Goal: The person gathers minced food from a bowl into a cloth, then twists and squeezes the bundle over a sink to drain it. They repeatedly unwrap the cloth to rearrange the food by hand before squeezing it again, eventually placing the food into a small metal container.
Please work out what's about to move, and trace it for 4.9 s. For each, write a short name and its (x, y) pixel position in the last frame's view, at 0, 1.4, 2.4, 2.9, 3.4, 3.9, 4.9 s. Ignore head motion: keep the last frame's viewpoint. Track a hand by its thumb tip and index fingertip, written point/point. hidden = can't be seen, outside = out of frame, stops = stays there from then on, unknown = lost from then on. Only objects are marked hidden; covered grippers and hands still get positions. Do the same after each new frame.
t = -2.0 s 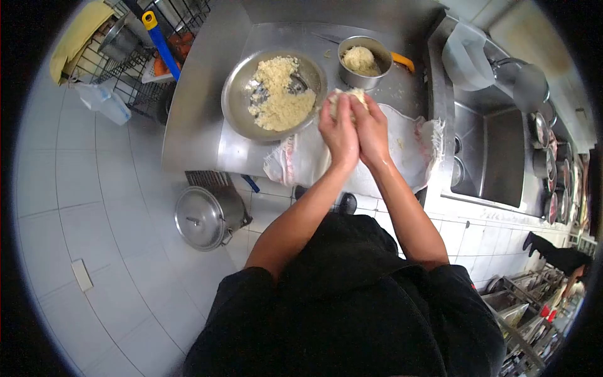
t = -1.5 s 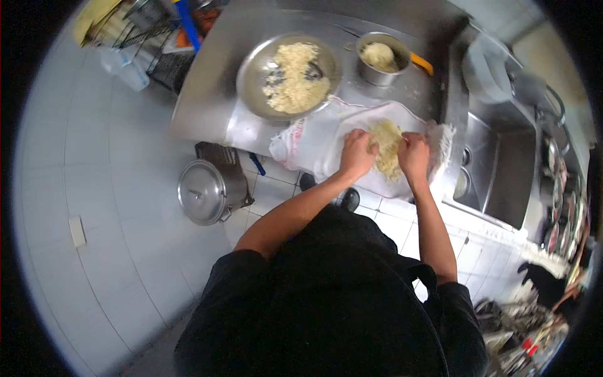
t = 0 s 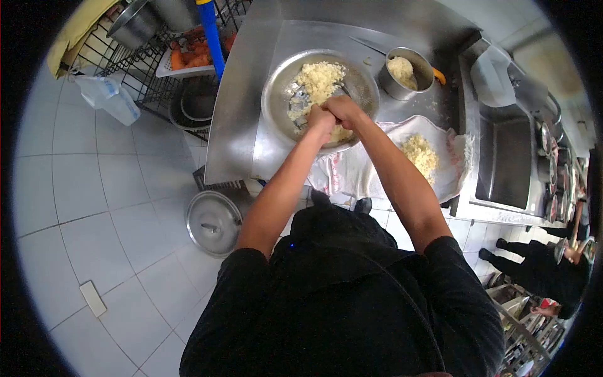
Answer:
white cloth with red markings: (396, 160) (396, 160) (404, 168) (400, 169) (399, 167) (397, 174) (392, 169)
handful of pale minced food: (332, 128) (439, 202) (439, 202) (439, 202) (439, 202) hidden hidden
left hand: (333, 109)/(326, 106) (385, 145)/(388, 140) (403, 146)/(402, 138) (415, 168)/(416, 162) (377, 147)/(378, 140) (369, 185)/(370, 181) (366, 206)/(369, 205)
right hand: (322, 105)/(324, 113) (411, 158)/(403, 150) (447, 129)/(448, 127) (435, 139)/(433, 130) (438, 130)/(439, 126) (445, 194)/(444, 190) (439, 198)/(439, 194)

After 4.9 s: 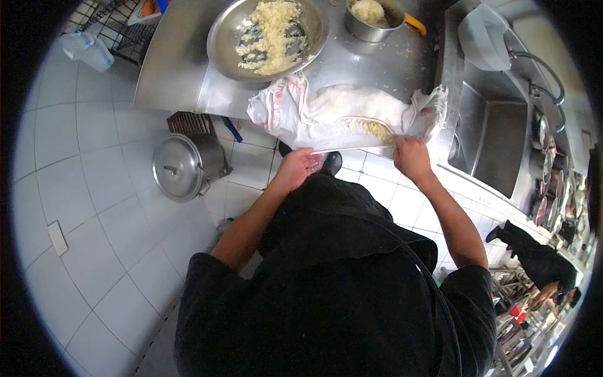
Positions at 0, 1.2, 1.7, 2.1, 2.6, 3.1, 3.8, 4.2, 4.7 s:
white cloth with red markings: (351, 115) (358, 106) (356, 99) (364, 98) (497, 110) (533, 143) (488, 164) (490, 171) (493, 177)
left hand: (308, 148)/(314, 148) (315, 116)/(331, 93) (316, 89)/(320, 83) (322, 81)/(324, 81) (475, 62)/(474, 70) (522, 107)/(522, 113) (484, 172)/(486, 174) (484, 184)/(493, 174) (498, 195)/(506, 202)
right hand: (399, 152)/(400, 148) (399, 99)/(410, 108) (396, 102)/(396, 104) (401, 101)/(401, 98) (521, 122)/(521, 114) (544, 149)/(544, 145) (492, 156)/(490, 149) (485, 157)/(483, 150) (487, 158)/(485, 152)

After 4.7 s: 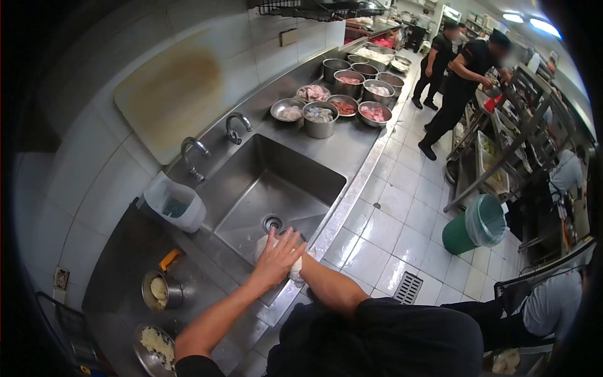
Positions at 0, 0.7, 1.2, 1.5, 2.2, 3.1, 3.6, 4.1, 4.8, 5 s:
white cloth with red markings: (278, 254) (268, 228) (249, 204) (253, 203) (265, 221) (265, 221) (268, 216) (270, 223) (266, 232) (242, 217)
left hand: (291, 257)/(301, 245) (269, 228)/(266, 221) (225, 217)/(225, 214) (237, 203)/(244, 196) (253, 204)/(262, 212) (250, 219)/(261, 213) (261, 238)/(272, 228) (280, 238)/(263, 230) (264, 240)/(260, 230) (241, 223)/(225, 221)
right hand: (271, 243)/(266, 244) (254, 211)/(249, 215) (249, 173)/(246, 182) (246, 187)/(247, 192) (283, 246)/(281, 241) (243, 196)/(247, 196) (257, 193)/(252, 203) (266, 211)/(260, 217) (246, 222)/(243, 228) (233, 200)/(225, 212)

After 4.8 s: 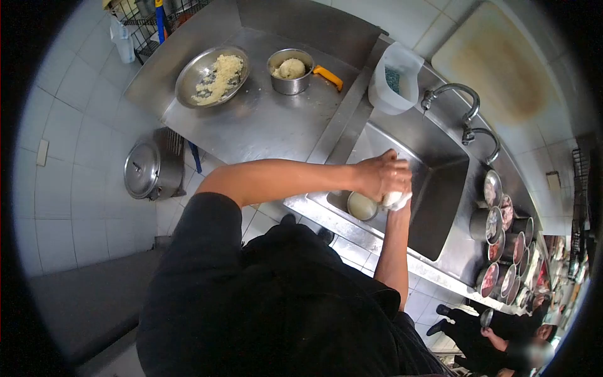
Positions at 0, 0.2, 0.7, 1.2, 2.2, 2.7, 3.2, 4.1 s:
white cloth with red markings: (396, 196) (418, 174) (408, 146) (387, 164) (400, 169) (409, 182) (392, 215) (438, 147)
left hand: (390, 196)/(402, 192) (414, 175)/(417, 157) (394, 128)/(400, 130) (397, 155)/(400, 162) (403, 148)/(407, 158) (398, 196)/(402, 171) (379, 212)/(405, 216) (436, 125)/(433, 118)
right hand: (401, 170)/(392, 165) (431, 159)/(416, 150) (414, 144)/(416, 138) (381, 174)/(389, 175) (415, 153)/(417, 149) (419, 170)/(411, 166) (412, 176)/(401, 171) (461, 148)/(465, 148)

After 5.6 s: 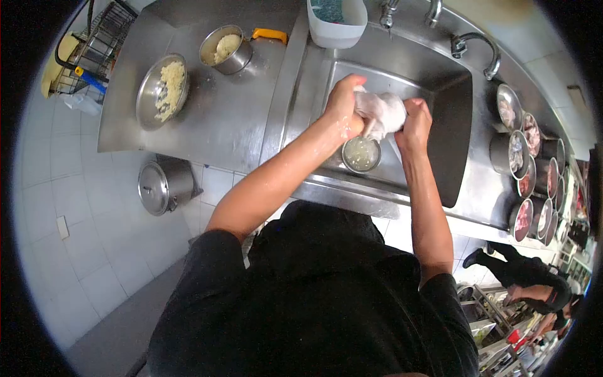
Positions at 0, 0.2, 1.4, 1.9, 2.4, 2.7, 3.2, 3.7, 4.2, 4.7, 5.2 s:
white cloth with red markings: (382, 113) (390, 117) (368, 147) (389, 167) (401, 133) (386, 147) (397, 123) (422, 95) (391, 133) (394, 146) (373, 147)
left hand: (365, 79)/(373, 83) (378, 112)/(373, 92) (346, 106)/(344, 119) (367, 198)/(380, 160) (406, 157)/(403, 137) (388, 198)/(413, 183) (403, 185)/(409, 181) (371, 32)/(374, 45) (424, 94)/(407, 107) (427, 137)/(417, 140) (390, 131)/(396, 140)
right hand: (405, 103)/(404, 99) (408, 111)/(397, 102) (394, 133)/(388, 134) (404, 143)/(390, 140) (411, 132)/(396, 126) (405, 138)/(390, 133) (407, 119)/(392, 113) (462, 93)/(464, 102) (381, 170)/(400, 178) (359, 200)/(368, 194) (389, 119)/(391, 124)

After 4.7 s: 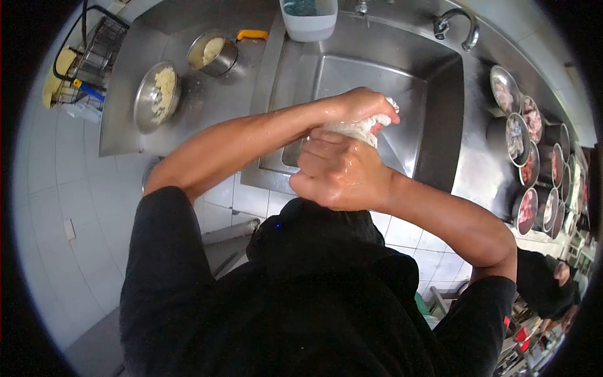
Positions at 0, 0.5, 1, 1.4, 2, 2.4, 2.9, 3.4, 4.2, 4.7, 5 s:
white cloth with red markings: (356, 130) (340, 135) (364, 132) (344, 133) (313, 168) (320, 165) (295, 195) (206, 54) (360, 126) (357, 100) (373, 110)
left hand: (399, 119)/(387, 123) (360, 116)/(367, 126) (332, 127)/(345, 131) (316, 135)/(331, 132) (291, 181)/(303, 178) (293, 162)/(298, 157) (258, 202)/(242, 193) outside (381, 118)/(378, 118) (361, 63)/(376, 75) (357, 86)/(368, 86)
right hand: (318, 188)/(323, 181) (350, 102)/(352, 107) (387, 112)/(371, 106) (370, 110)/(356, 109) (336, 123)/(325, 119) (338, 111)/(325, 104) (323, 110)/(303, 94) (210, 33)/(188, 4) (326, 190)/(328, 187) (366, 77)/(367, 70) (400, 80)/(391, 77)

